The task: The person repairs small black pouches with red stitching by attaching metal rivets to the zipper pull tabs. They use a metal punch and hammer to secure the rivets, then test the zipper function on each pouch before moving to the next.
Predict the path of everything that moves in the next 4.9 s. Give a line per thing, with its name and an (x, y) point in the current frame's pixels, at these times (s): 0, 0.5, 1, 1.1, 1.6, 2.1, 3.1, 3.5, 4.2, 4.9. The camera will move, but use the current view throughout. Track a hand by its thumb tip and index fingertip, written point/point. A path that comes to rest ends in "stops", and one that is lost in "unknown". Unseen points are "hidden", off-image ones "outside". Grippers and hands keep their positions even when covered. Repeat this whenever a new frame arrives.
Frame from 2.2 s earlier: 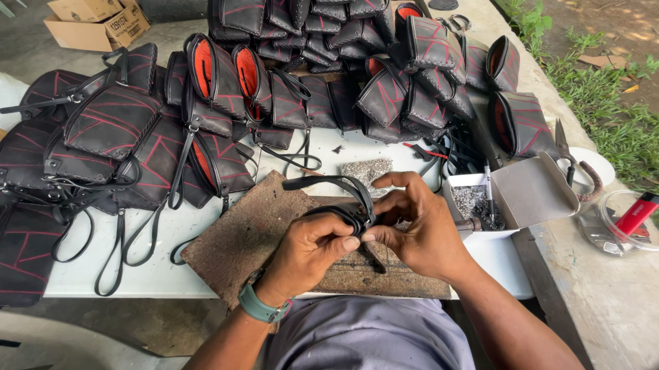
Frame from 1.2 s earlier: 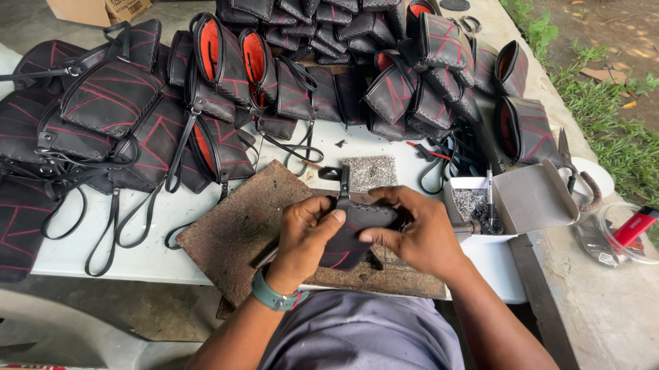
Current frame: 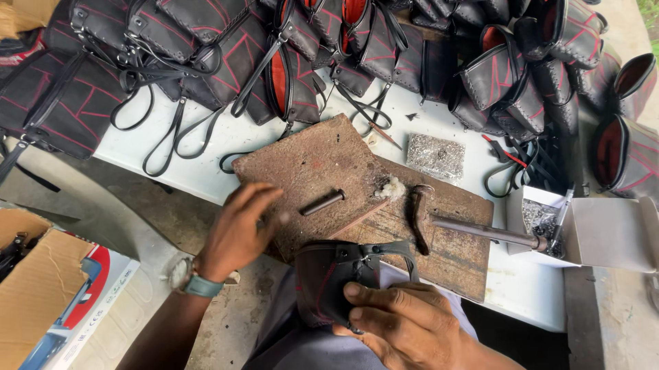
black pouch with red stitching and wrist strap: (332, 283) (283, 294) (278, 263) (275, 261) (279, 258) (293, 271) (327, 280) (333, 287) (427, 181) (416, 209)
metal punch: (322, 202) (322, 202) (323, 190) (324, 187) (298, 170) (267, 178) (339, 162) stops
square reddish-brown board: (314, 185) (316, 172) (318, 165) stops
left hand: (289, 216)/(281, 190) (287, 204)/(290, 178) (314, 192)/(307, 180) (329, 198)/(318, 189) (306, 176)/(299, 171) (277, 180)/(282, 169) (342, 245)/(354, 249) (328, 262)/(334, 273) (422, 187)/(422, 180) (415, 192)/(411, 185)
right hand: (339, 328)/(357, 312) (296, 338)/(291, 327) (289, 291)/(275, 279) (289, 291)/(274, 278) (292, 291)/(278, 280) (329, 298)/(327, 282) (368, 313)/(368, 294) (564, 212)/(561, 206) (463, 175)/(476, 166) (437, 194)/(445, 179)

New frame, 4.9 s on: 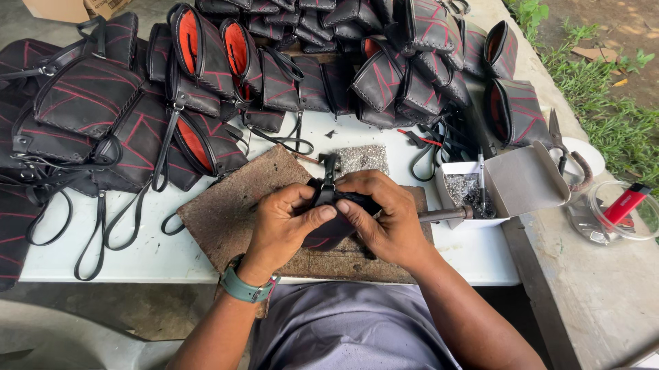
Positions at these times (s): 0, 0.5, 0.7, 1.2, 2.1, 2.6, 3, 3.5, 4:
black pouch with red stitching and wrist strap: (332, 224) (329, 225) (330, 227) (334, 226) (312, 209) (320, 194) (324, 199) (333, 210) (333, 205)
left hand: (330, 209)/(327, 203) (321, 208)/(325, 204) (320, 210)/(324, 207) (326, 212)/(326, 210) (295, 200)/(293, 198) (304, 186)/(298, 191) (306, 180)/(303, 189) (328, 188)/(324, 190) (314, 182)/(309, 194)
right hand: (340, 207)/(342, 192) (340, 206)/(339, 192) (343, 206)/(338, 192) (338, 206)/(343, 192) (472, 197)/(473, 199) (476, 195)/(479, 189) (448, 171)/(436, 150) (354, 192)/(322, 171) (373, 205)/(372, 196)

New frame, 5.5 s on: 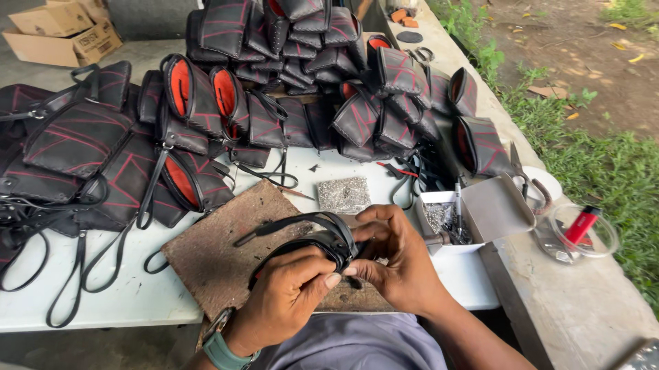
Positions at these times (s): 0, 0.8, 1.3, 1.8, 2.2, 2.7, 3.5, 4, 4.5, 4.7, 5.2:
black pouch with red stitching and wrist strap: (319, 252) outside outside (230, 355) (235, 353) (238, 344) (243, 343) (244, 348) (248, 339) (249, 336) (247, 349)
metal punch: (253, 233) (253, 233) (253, 233) (253, 233) (253, 233) (226, 235) (205, 326) (209, 336) (213, 327) (214, 325) (211, 339)
metal-handled claw hammer: (426, 242) (426, 242) (426, 242) (426, 242) (426, 242) (426, 242) (426, 242) (370, 243) (258, 252) (258, 251) (294, 264)
square reddish-brown board: (233, 249) (233, 249) (233, 249) (244, 237) stops
left hand: (337, 274)/(331, 269) (242, 338)/(234, 339) (234, 342)/(238, 331) (226, 297)/(229, 274) (255, 239)/(251, 226) (241, 246)/(235, 241) (231, 328)/(229, 317) (233, 331)/(230, 322) (235, 324)/(232, 309) (234, 322)/(230, 305) (232, 323)/(225, 316)
right hand: (348, 267)/(362, 219) outside outside outside outside outside/(255, 366) outside (388, 249)/(387, 233) (291, 245)/(287, 235) (311, 247)/(308, 234) (331, 262)/(322, 251)

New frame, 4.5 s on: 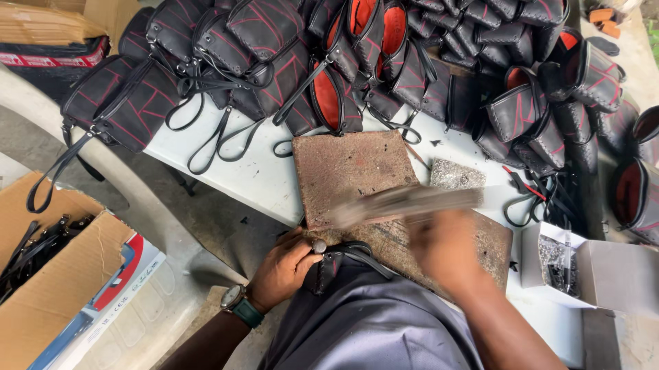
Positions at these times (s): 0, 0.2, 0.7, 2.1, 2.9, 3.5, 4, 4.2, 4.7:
black pouch with red stitching and wrist strap: (323, 272) (324, 270) (319, 280) (307, 274) (325, 279) (322, 283) (319, 283) (320, 285) (323, 279)
metal punch: (318, 248) (317, 247) (315, 255) (285, 231) (350, 236) (350, 247) (342, 261) (339, 258) hidden
metal-handled claw hammer: (407, 203) (395, 202) (400, 231) (461, 262) (461, 262) (466, 265) (551, 208) (384, 247) (380, 244)
left hand: (318, 255)/(320, 241) (317, 252)/(318, 236) (316, 252)/(311, 244) (290, 244)/(282, 241) (335, 256)/(333, 246) (334, 267)/(330, 255) (335, 269)/(334, 257) (335, 265)/(332, 256) (336, 260)/(332, 251)
right hand: (411, 213)/(414, 201) (425, 224)/(429, 210) (425, 247)/(419, 233) (336, 307)/(315, 273) (377, 289)/(366, 259) (468, 275)/(475, 260) (493, 222)/(507, 239) (423, 264)/(425, 256) (424, 258)/(426, 255)

